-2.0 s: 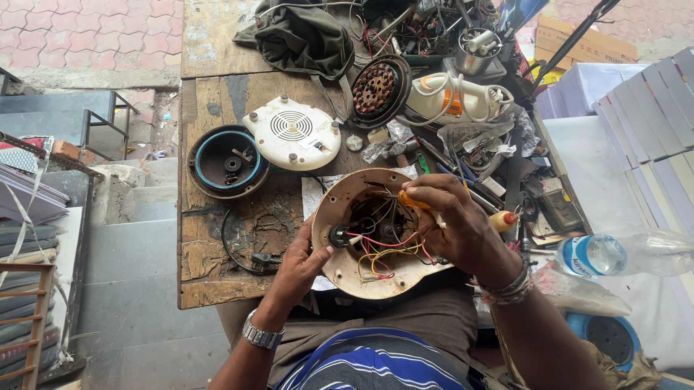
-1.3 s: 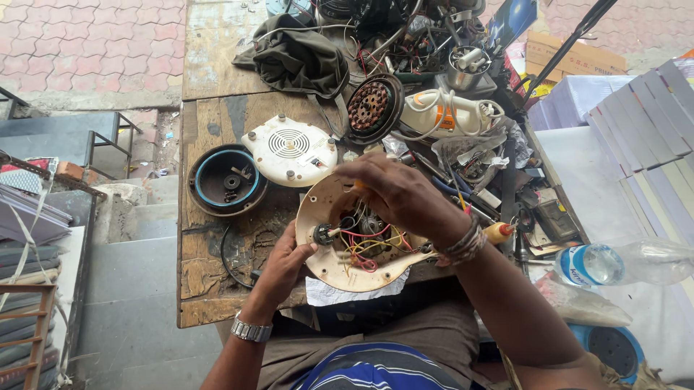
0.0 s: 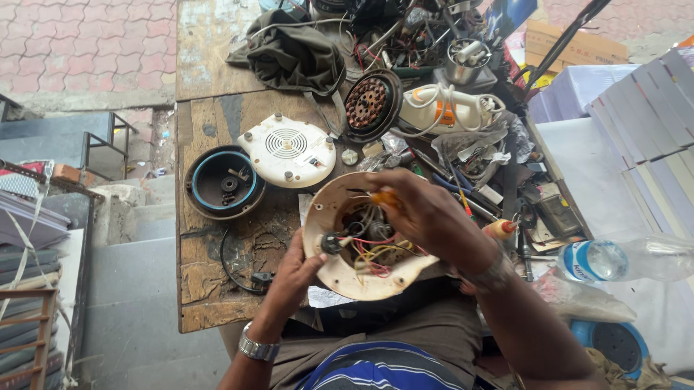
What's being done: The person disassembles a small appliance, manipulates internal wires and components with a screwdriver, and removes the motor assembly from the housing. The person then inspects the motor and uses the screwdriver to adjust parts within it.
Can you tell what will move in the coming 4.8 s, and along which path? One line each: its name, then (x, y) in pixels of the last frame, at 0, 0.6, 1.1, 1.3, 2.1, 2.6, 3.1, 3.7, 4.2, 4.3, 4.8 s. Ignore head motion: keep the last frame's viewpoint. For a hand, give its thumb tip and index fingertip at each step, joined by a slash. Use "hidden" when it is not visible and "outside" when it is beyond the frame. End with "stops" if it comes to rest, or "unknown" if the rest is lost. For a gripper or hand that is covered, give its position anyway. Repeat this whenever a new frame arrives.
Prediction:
cream plastic mixer housing with motor and wires: (368, 235) (396, 250) (397, 251) (397, 250) (396, 252) (374, 234) (358, 226) (357, 226) (363, 220) stops
orange-handled screwdriver: (384, 198) (441, 224) (439, 224) (442, 225) (444, 225) (400, 200) (359, 183) (364, 177) (367, 173) (364, 172) (354, 170)
left hand: (323, 256)/(320, 225) (349, 269)/(340, 224) (349, 269)/(341, 224) (350, 270)/(341, 225) (348, 272)/(341, 226) (329, 251)/(324, 217) (312, 239)/(313, 212) (310, 240)/(311, 210) (314, 219)/(292, 180) (336, 205)/(316, 169) (365, 183)/(360, 162)
right hand: (382, 209)/(377, 179) (453, 246)/(462, 233) (450, 246)/(458, 233) (450, 244)/(464, 226) (444, 237)/(471, 215) (390, 215)/(403, 175) (345, 176)/(347, 167) (342, 153)/(351, 173) (369, 173)/(396, 161) (359, 173)/(369, 161) (363, 179)/(361, 166)

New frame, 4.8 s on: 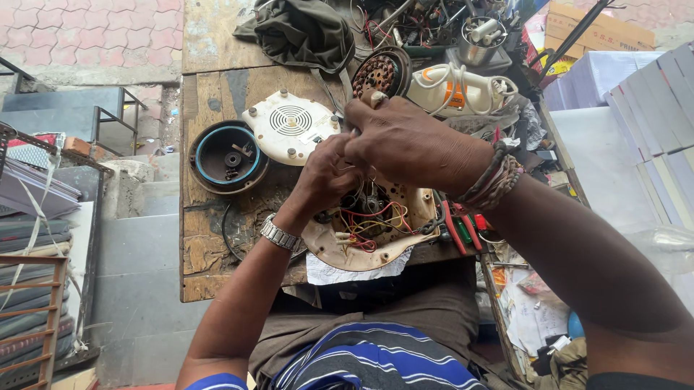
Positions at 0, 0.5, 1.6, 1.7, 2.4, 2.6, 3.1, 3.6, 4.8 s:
cream plastic mixer housing with motor and wires: (365, 209) (365, 209) (365, 209) (365, 209) (365, 209) (365, 209) (365, 209) (365, 209) (372, 222)
orange-handled screwdriver: (354, 158) (351, 152) hidden hidden hidden hidden hidden hidden (428, 269)
left hand: (366, 172)/(361, 150) (366, 166)/(361, 165) (369, 182)/(362, 170) (371, 181)/(362, 174) (371, 179)/(359, 175) (371, 178)/(355, 175) (371, 183)/(357, 180) (367, 178)/(362, 148) (348, 177)/(350, 169)
right hand: (360, 167)/(358, 153) (347, 166)/(346, 129) (349, 162)/(366, 152) (346, 171)/(356, 170) (348, 177)/(357, 176) (354, 160)/(365, 151) (341, 176)/(349, 167) (352, 167)/(339, 146) (443, 290)/(470, 262)

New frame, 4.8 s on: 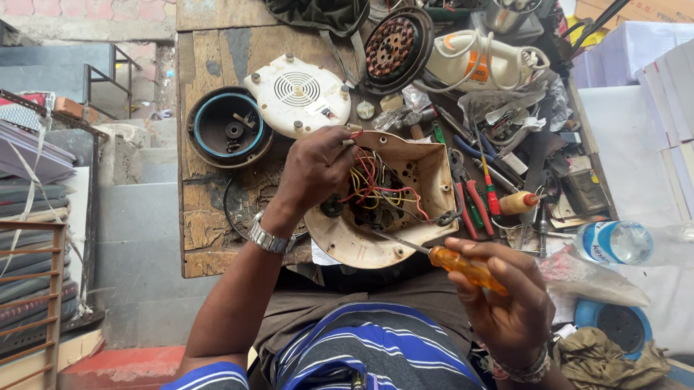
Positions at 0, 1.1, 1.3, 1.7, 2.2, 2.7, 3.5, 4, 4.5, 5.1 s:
orange-handled screwdriver: (442, 257) (422, 243) (420, 242) (405, 226) (409, 240) (417, 240) (398, 239) (384, 229) (415, 229) (404, 238)
right hand: (457, 279)/(492, 254) (424, 260)/(445, 240) (420, 260)/(437, 242) (410, 251)/(402, 232) (426, 275)/(420, 264) (429, 274)/(428, 266) (419, 269)/(408, 257) (382, 244)/(379, 207) (414, 247)/(419, 213) (416, 264)/(399, 249)

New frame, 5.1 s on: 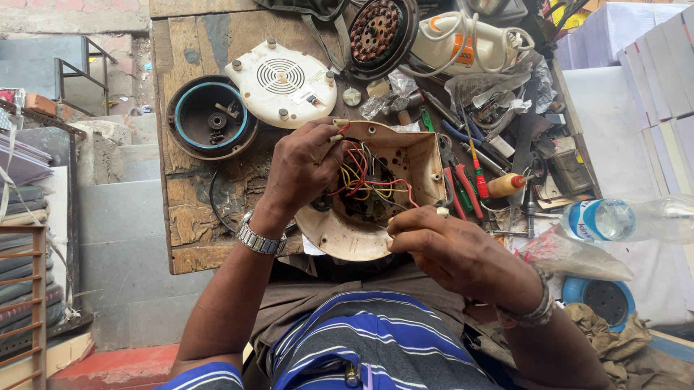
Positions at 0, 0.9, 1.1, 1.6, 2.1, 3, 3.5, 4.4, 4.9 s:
cream plastic mixer housing with motor and wires: (370, 191) (371, 188) (370, 185) (364, 188) (361, 201) stops
orange-handled screwdriver: (397, 231) (388, 235) (386, 219) (385, 227) (391, 231) (376, 230) (368, 230) (346, 222) hidden
left hand: (344, 144)/(343, 130) (341, 137)/(342, 117) (339, 132)/(338, 115) (340, 140)/(339, 121) (345, 143)/(328, 120) (386, 224)/(380, 215) (380, 227)/(373, 221) (387, 243)/(377, 235) (383, 234)/(379, 227)
right hand: (410, 256)/(393, 241) (386, 241)/(394, 251) (376, 220)/(371, 230) (357, 240)/(380, 246) (398, 212)/(388, 219) (373, 229)/(365, 220) (396, 207)/(377, 213) (373, 280)/(380, 268) (396, 299)/(377, 279)

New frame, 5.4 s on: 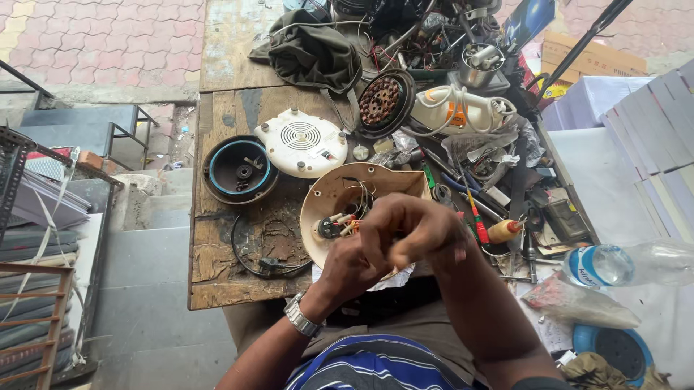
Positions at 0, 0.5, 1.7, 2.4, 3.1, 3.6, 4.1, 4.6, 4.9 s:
left hand: (392, 260)/(383, 256) (395, 261)/(387, 254) (388, 250)/(383, 239) (393, 255)/(383, 244) (392, 259)/(383, 245) (390, 262)/(384, 247) (393, 268)/(382, 249) (394, 254)/(389, 240) (318, 231)/(310, 205)
right hand: (411, 267)/(392, 271) (379, 257)/(369, 259) (387, 244)/(391, 232) (378, 254)/(374, 238) (383, 252)/(387, 243) (375, 275)/(355, 266) (372, 267)/(373, 228) (381, 252)/(382, 239) (376, 263)/(391, 230)

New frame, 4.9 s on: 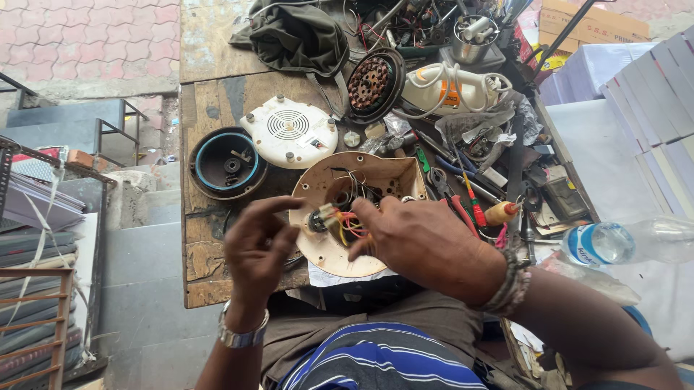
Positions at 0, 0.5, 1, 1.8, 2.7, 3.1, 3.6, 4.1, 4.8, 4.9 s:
cream plastic mixer housing with motor and wires: (358, 213) (357, 212) (367, 209) (374, 214) (342, 194) (372, 194) (356, 192) (379, 195) (411, 232) (410, 237)
orange-handled screwdriver: (364, 231) (372, 219) (387, 229) (506, 229) (569, 236) (504, 235) (471, 227) (451, 269) (464, 255) (463, 257)
left hand: (301, 229)/(291, 202) (326, 250)/(319, 229) (332, 247)/(315, 207) (346, 259)/(316, 209) (294, 236)/(302, 214) (343, 240)/(320, 198) (320, 236)/(312, 204) (348, 241)/(320, 187) (370, 286)/(347, 204) (371, 287)/(347, 208)
right hand: (364, 258)/(378, 222) (378, 230)/(384, 216) (386, 243)/(374, 214) (542, 239)/(590, 215) (627, 248)/(628, 239) (536, 259)/(591, 261) (491, 267)/(541, 265) (478, 294)/(529, 283) (486, 281)/(527, 258) (485, 283)/(524, 260)

